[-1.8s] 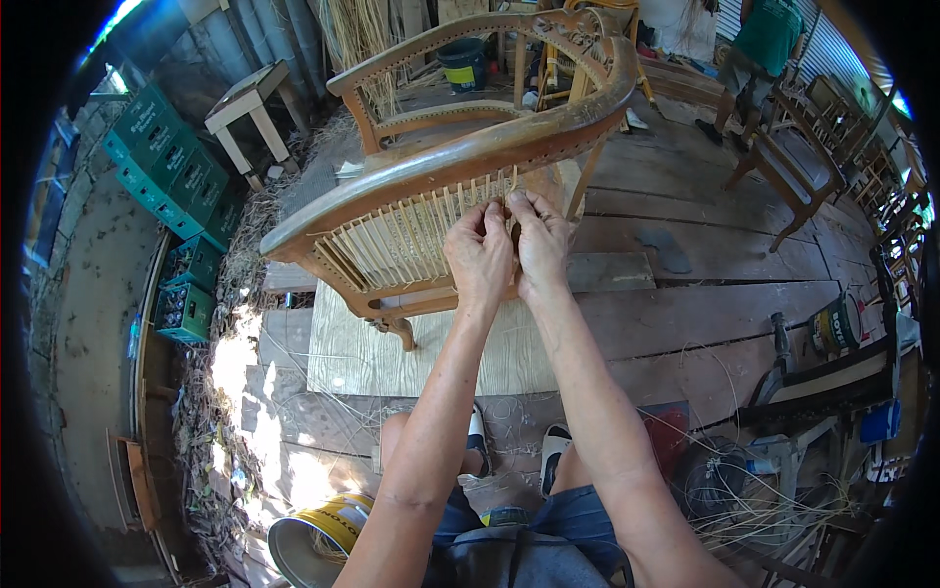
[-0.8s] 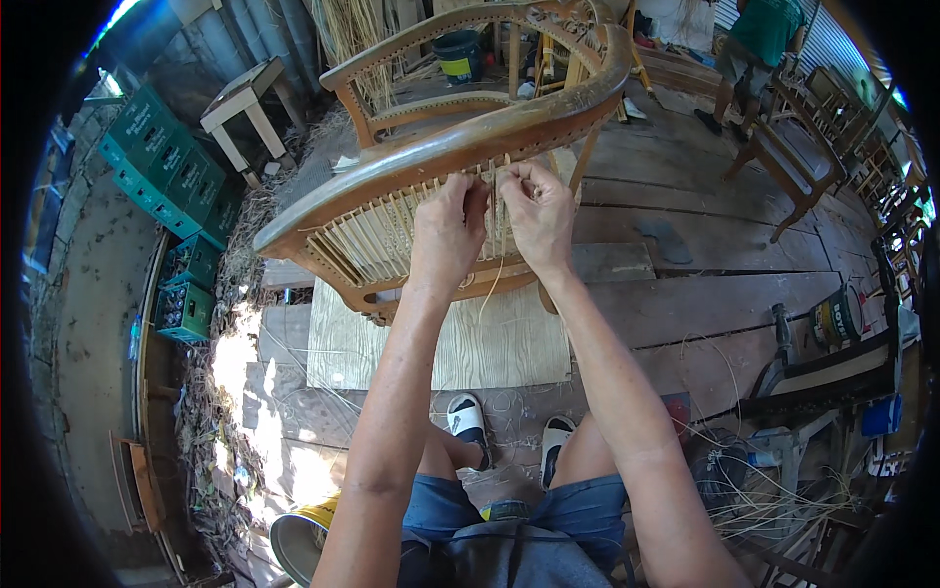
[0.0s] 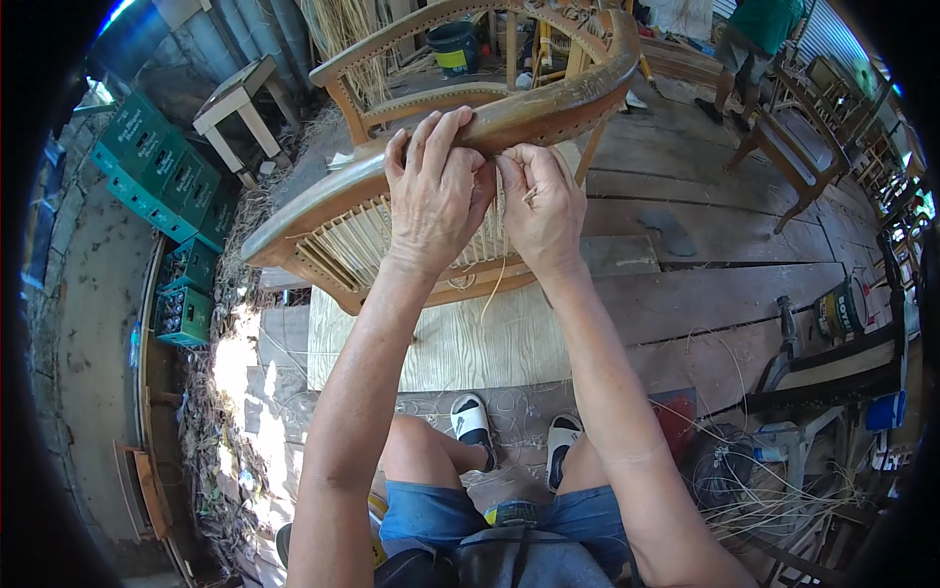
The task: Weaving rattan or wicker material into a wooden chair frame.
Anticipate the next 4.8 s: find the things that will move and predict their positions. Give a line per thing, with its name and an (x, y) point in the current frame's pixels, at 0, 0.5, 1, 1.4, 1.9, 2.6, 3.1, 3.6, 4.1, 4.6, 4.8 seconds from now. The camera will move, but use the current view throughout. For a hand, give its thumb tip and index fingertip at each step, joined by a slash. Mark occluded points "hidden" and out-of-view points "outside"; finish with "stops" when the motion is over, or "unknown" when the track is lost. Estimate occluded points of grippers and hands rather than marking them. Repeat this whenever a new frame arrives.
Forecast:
long thin rattan strand: (504, 265) (498, 261) (505, 259) (511, 255) (513, 254) (507, 253) (507, 258) (494, 263) (491, 274) (477, 265) (482, 268)
left hand: (474, 171)/(475, 158) (477, 167)/(473, 159) (478, 168)/(457, 95) (486, 163)/(488, 125) (484, 164)/(484, 153) (484, 160)/(477, 132) (504, 136)/(474, 101) (515, 128)/(474, 117) (501, 101)/(479, 124) (470, 92)/(434, 102) (493, 98)/(460, 107)
right hand: (508, 159)/(517, 155) (500, 155)/(516, 156) (535, 164)/(527, 158) (509, 154)/(496, 145) (498, 151)/(481, 133) (513, 174)/(504, 158) (505, 198)/(498, 168) (501, 262)/(497, 267) (499, 281)/(489, 292) (486, 266)/(475, 271) (489, 268)/(479, 272)

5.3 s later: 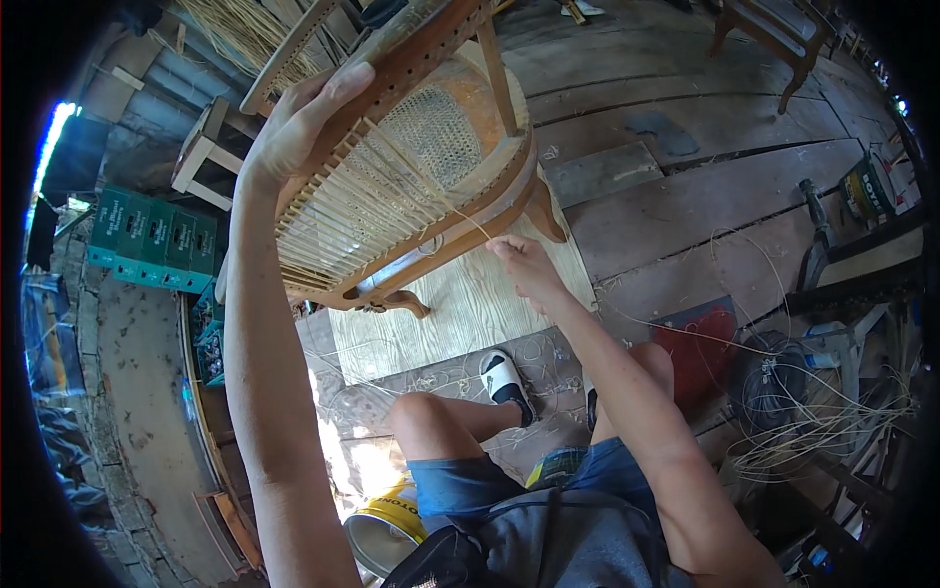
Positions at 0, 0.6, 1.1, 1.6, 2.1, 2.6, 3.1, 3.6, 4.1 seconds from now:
long thin rattan strand: (485, 232) (471, 212) (460, 216) (488, 273) (505, 286) (560, 268) (491, 236) (480, 219) (466, 239)
left hand: (358, 72)/(362, 78) (386, 68)/(371, 67) (382, 73)/(366, 67) (448, 230)/(457, 239) (481, 228)/(479, 229) (524, 184)/(520, 196) (543, 180)/(536, 189) (518, 225)/(514, 231) (496, 276)/(493, 280)
right hand: (495, 246)/(488, 253) (466, 218)/(476, 219) (467, 217)/(465, 228) (499, 269)/(501, 282) (546, 247)/(554, 260) (523, 358)/(530, 353) (485, 249)/(487, 251) (482, 257)/(476, 257) (461, 269)/(462, 277)

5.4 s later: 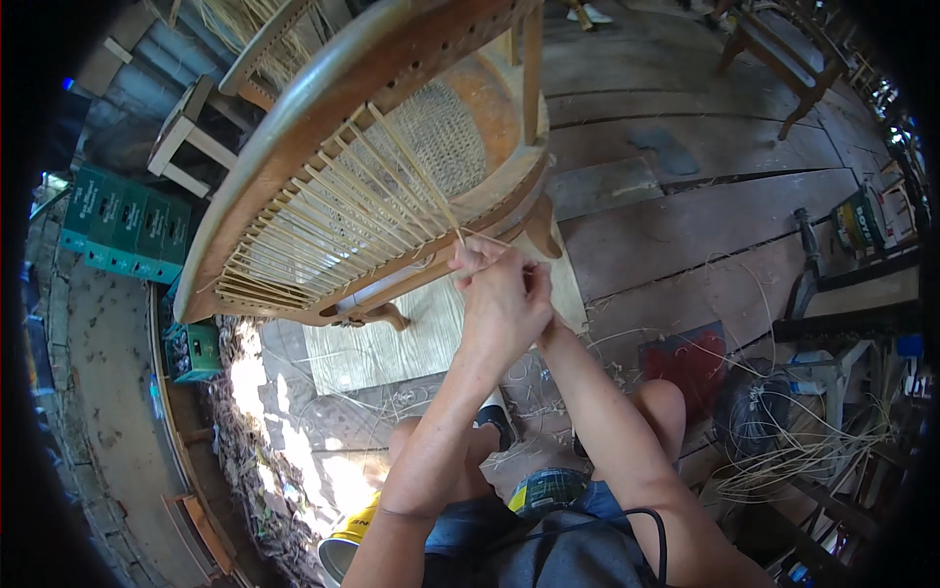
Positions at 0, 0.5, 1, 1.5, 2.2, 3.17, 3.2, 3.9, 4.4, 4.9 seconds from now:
long thin rattan strand: (488, 240) (667, 324) (796, 375) (766, 561) (699, 531) (505, 436) (503, 434) (508, 248) (504, 249) (487, 240)
left hand: (535, 270)/(524, 275) (560, 274)/(553, 280) (522, 288)/(481, 278) outside (155, 461)/(165, 461) (462, 445)/(464, 429) (457, 440)/(460, 425) outside (388, 29)/(388, 22) (395, 35)/(394, 25)
right hand: (485, 262)/(473, 258) (764, 345)/(751, 332) unknown

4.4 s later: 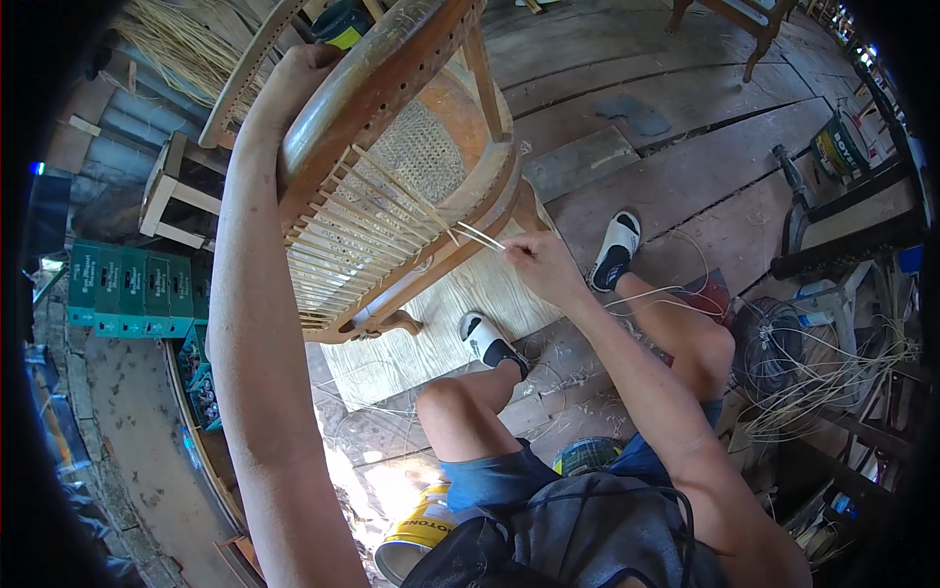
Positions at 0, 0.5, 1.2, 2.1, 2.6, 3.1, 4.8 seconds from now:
long thin rattan strand: (492, 243) (475, 237) (465, 228) (483, 243) (442, 208) (553, 352) (594, 438)
left hand: (346, 67)/(345, 59) (354, 72)/(350, 61) (361, 73)/(347, 58) (357, 94)/(355, 86) (264, 16)/(284, 19) unknown
right hand: (512, 254)/(504, 250) (483, 245)/(491, 261) (468, 222)/(478, 240) (388, 96)/(388, 80) (459, 184)/(457, 184) (197, 144)/(239, 56) (248, 80)/(271, 73)

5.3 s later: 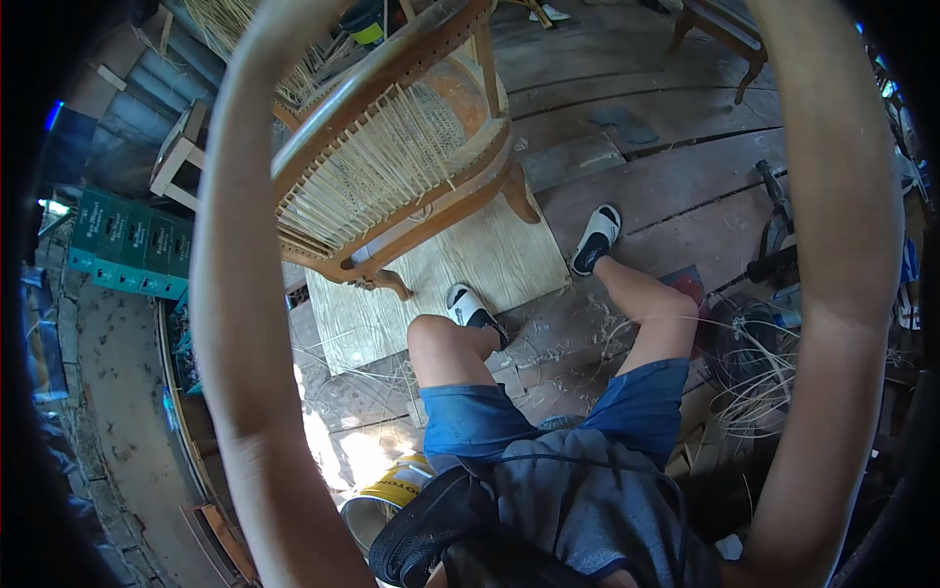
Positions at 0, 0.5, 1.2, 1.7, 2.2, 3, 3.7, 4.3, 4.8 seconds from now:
long thin rattan strand: (720, 323) (640, 255) (501, 125) (513, 111) (457, 53) hidden (591, 202) (528, 259) (502, 275)
left hand: outside (396, 26)/(391, 30) (376, 21)/(377, 36) (373, 19)/(370, 40) (397, 31)/(408, 17) unknown

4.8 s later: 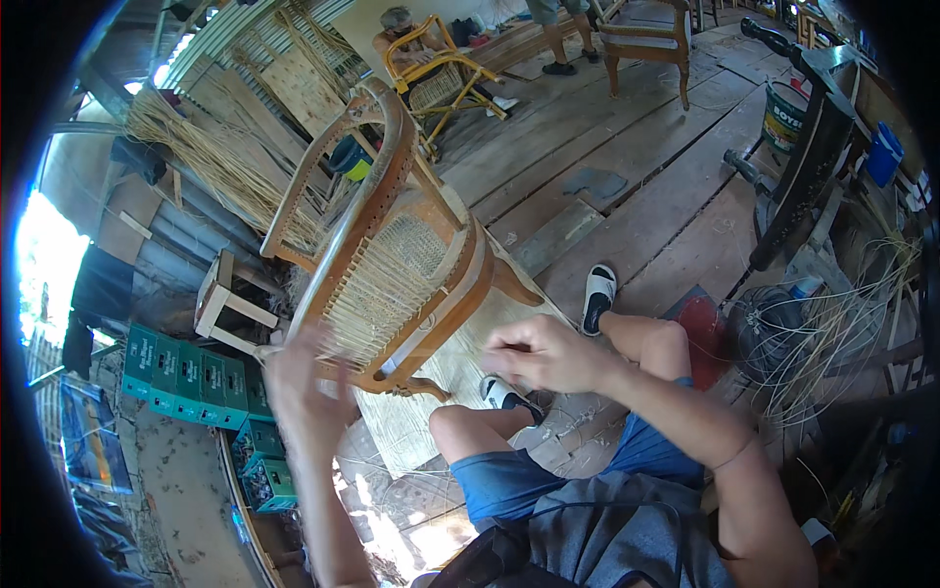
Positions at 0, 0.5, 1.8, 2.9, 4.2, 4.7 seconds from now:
long thin rattan strand: (448, 353) (368, 330) (329, 209) (328, 209) (411, 274) (400, 288)
left hand: (329, 357)/(321, 348) (455, 402)/(458, 392) (334, 213)/(339, 217) (334, 217)/(342, 219) (331, 212)/(338, 217) (326, 219)/(335, 225)
right hand: (487, 368)/(493, 380) (390, 346)/(389, 359) (656, 319)/(655, 315) (656, 318)/(656, 315) (510, 310)/(521, 315) (502, 285)/(499, 275)

